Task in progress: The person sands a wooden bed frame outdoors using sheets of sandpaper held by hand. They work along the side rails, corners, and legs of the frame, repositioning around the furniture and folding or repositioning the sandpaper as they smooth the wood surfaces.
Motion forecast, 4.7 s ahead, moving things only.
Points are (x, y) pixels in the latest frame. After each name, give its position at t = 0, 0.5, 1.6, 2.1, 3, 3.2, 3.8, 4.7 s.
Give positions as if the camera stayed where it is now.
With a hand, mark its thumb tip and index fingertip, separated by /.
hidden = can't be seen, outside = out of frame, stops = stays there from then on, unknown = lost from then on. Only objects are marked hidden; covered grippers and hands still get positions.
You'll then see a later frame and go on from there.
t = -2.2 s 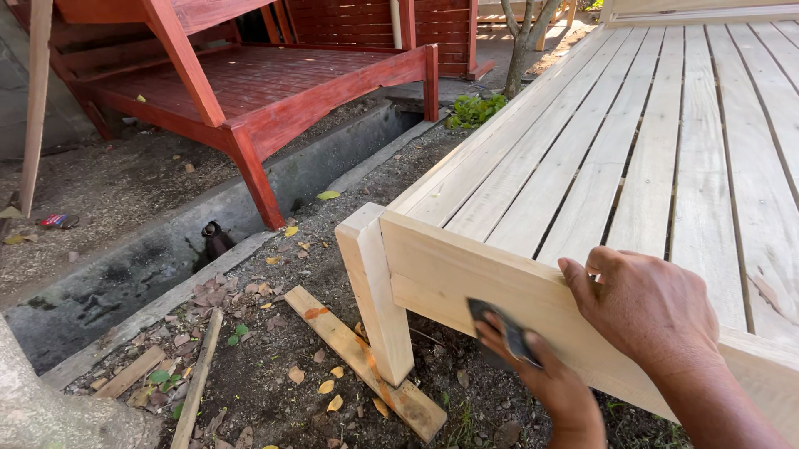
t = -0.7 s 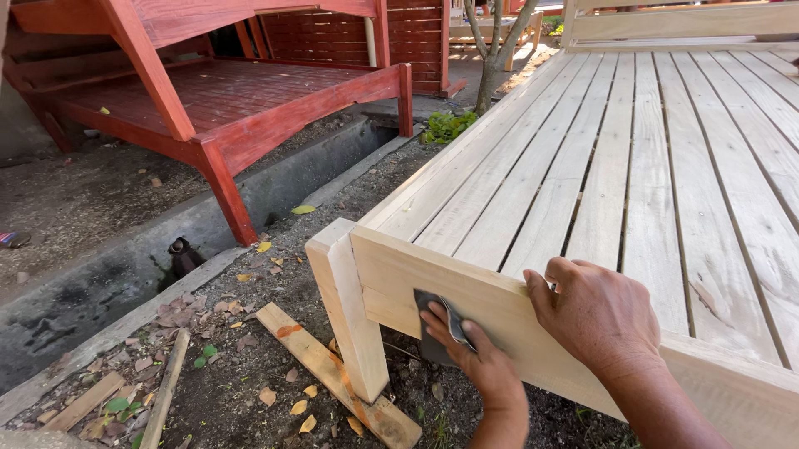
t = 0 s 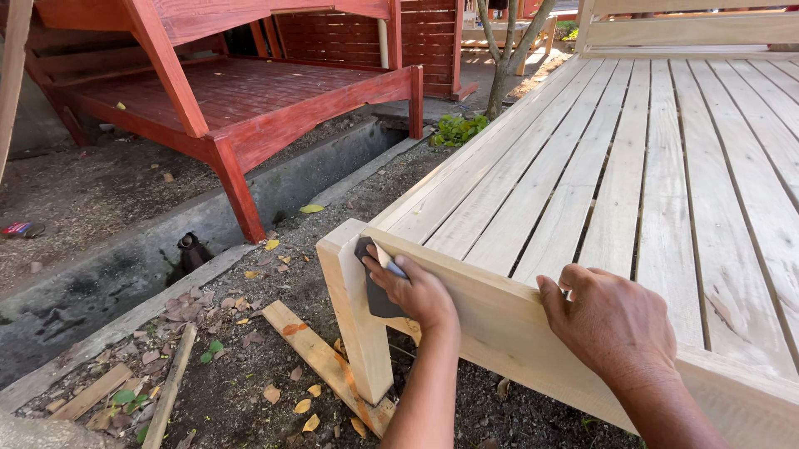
dark gray sandpaper sheet: (382, 277) (405, 280) (385, 247) (401, 258) outside (671, 365) (763, 395) (669, 379)
left hand: (401, 263)/(370, 256) (428, 289)/(387, 268) (441, 237)/(438, 243) (454, 251)/(453, 236) outside (690, 410)/(753, 374) outside (761, 401)/(755, 378)
right hand: (545, 281)/(570, 301) (543, 280)/(571, 306) (647, 233)/(605, 245) (700, 242)/(641, 252) outside outside outside outside

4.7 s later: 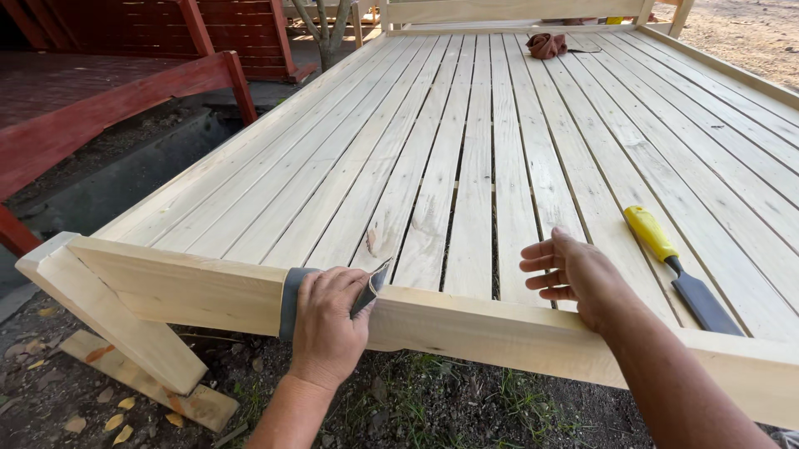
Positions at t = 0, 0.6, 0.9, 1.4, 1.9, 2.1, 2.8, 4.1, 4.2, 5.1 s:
dark gray sandpaper sheet: (327, 297) (349, 304) (384, 296) (388, 297) (409, 298) (373, 308) (493, 310) (349, 276) (349, 277) (395, 282)
left hand: (382, 294)/(381, 281) (404, 294)/(400, 271) (433, 290)/(429, 279) (434, 289)/(428, 279) (457, 295)/(453, 276) (422, 315)/(422, 284) (546, 313)/(540, 282) (396, 264)/(387, 273) (397, 264)/(389, 274) (449, 281)/(443, 269)
right hand: (561, 230)/(525, 256) (534, 235)/(506, 265) (530, 236)/(503, 265) (532, 231)/(510, 262) (544, 231)/(525, 260) (542, 228)/(528, 259) (580, 221)/(540, 247) (451, 287)/(448, 290) (457, 286)/(458, 290) (566, 229)/(545, 248)

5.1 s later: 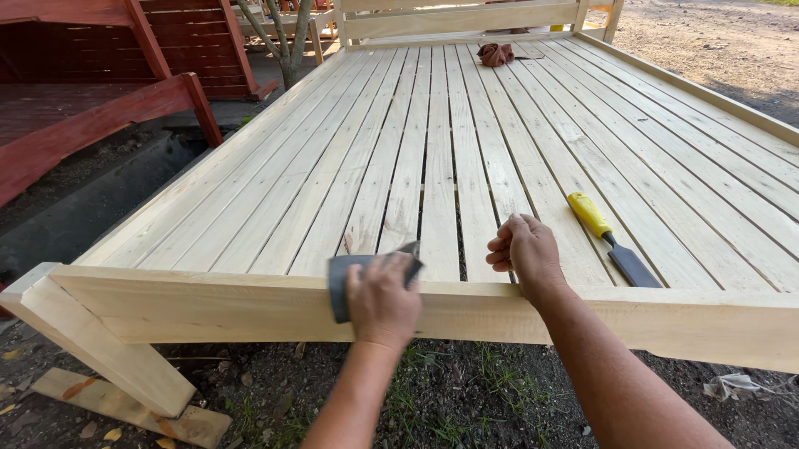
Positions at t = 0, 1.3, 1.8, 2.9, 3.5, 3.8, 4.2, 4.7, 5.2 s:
dark gray sandpaper sheet: (372, 279) (383, 279) (392, 283) (343, 269) (343, 269) (342, 269) (342, 268) (449, 290) (438, 287)
left hand: (420, 274)/(414, 264) (425, 279)/(422, 274) (436, 283)/(428, 265) (382, 254)/(377, 262) (382, 253)/(376, 263) (382, 252)/(376, 260) (384, 253)/(378, 261) (490, 294)/(486, 272) (470, 290)/(472, 289)
right hand: (518, 219)/(502, 237) (492, 215)/(483, 244) (482, 223)/(475, 247) (434, 287)/(430, 283) (428, 280)/(420, 280) (431, 279)/(429, 279) (444, 274)/(445, 278) (512, 220)/(497, 243) (501, 220)/(491, 247)

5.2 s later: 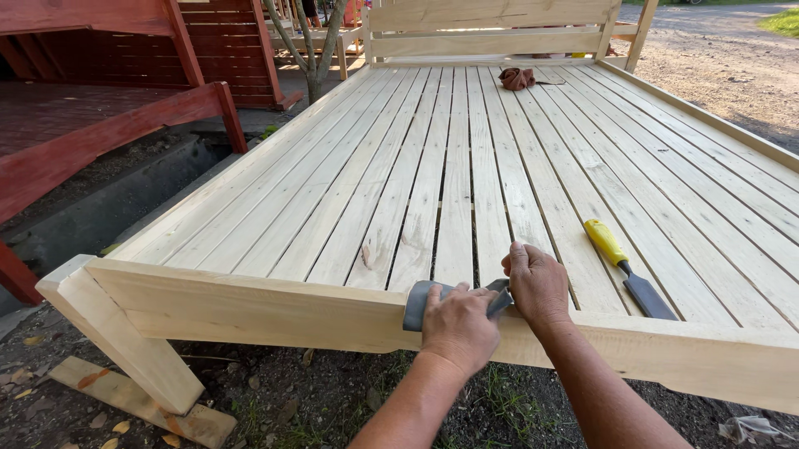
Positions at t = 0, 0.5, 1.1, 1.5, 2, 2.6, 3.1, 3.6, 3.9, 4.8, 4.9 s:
dark gray sandpaper sheet: (452, 304) (420, 301) (338, 285) (339, 284) (338, 285) (486, 320) (445, 320) (372, 325) (227, 323) (282, 330) (194, 328)
left hand: (483, 310)/(486, 309) (460, 297)/(457, 290) (378, 272)/(365, 289) (379, 271)/(368, 286) (380, 271)/(372, 282) (523, 349)/(516, 304) (475, 336)/(465, 300) (396, 322)/(358, 311) (244, 309)/(223, 317) (299, 328)/(272, 333) (208, 320)/(203, 325)
right hand: (518, 242)/(507, 269) (474, 289)/(470, 293) (437, 296)/(438, 300) (444, 295)/(441, 296) (446, 289)/(449, 297) (539, 237)/(523, 256) (496, 253)/(493, 282) (408, 285)/(429, 309) (392, 284)/(410, 299) (325, 291)/(373, 316) (326, 293)/(374, 316)

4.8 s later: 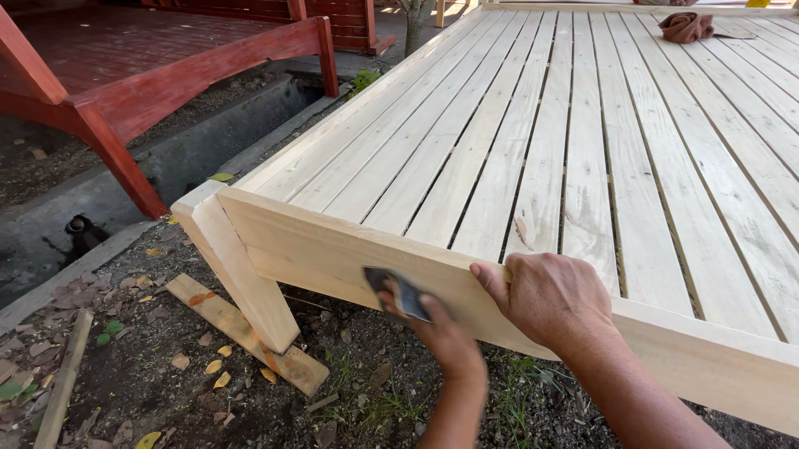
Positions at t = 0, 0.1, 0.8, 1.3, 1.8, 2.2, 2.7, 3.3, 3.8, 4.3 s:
dark gray sandpaper sheet: (397, 294) (303, 273) (358, 290) (445, 325) (535, 340) (462, 316) (415, 304) (455, 325) (677, 395) (686, 396)
left hand: (418, 297)/(383, 294) (319, 269)/(309, 271) (375, 291)/(359, 288) (453, 316)/(466, 305) (559, 337)/(512, 339) (493, 324)/(450, 331) (444, 301)/(407, 308) (471, 316)/(477, 308) (605, 364)/(616, 339) (627, 367)/(644, 356)
right hand: (472, 265)/(524, 305) (474, 267)/(528, 305) (477, 266)/(529, 305) (544, 267)/(554, 288) (654, 289)/(662, 312) (743, 305)/(746, 341) (737, 300)/(748, 352) (714, 292)/(715, 329) (706, 296)/(716, 339) (717, 309)/(712, 327)

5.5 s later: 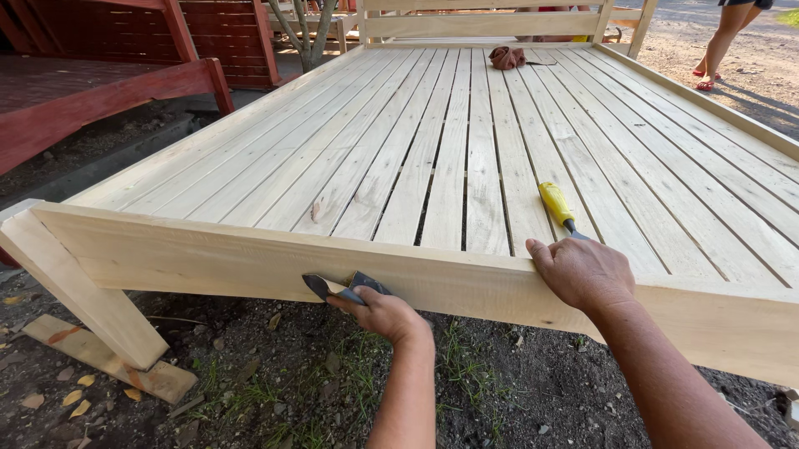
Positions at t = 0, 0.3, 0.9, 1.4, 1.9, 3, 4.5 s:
dark gray sandpaper sheet: (345, 291) (440, 270) (405, 269) (447, 275) (391, 247) (415, 258) (325, 229)
left hand: (363, 288)/(331, 296) (498, 278)/(455, 247) (456, 283)/(420, 253) (491, 289)/(460, 253) (445, 264)/(410, 232) (457, 283)/(429, 246) (356, 251)/(334, 220)
right hand: (530, 245)/(550, 286) (530, 246)/(543, 267) (535, 248)/(547, 274) (537, 246)/(551, 267) (539, 247)/(552, 267) (532, 247)/(549, 276) (409, 237)/(438, 281)

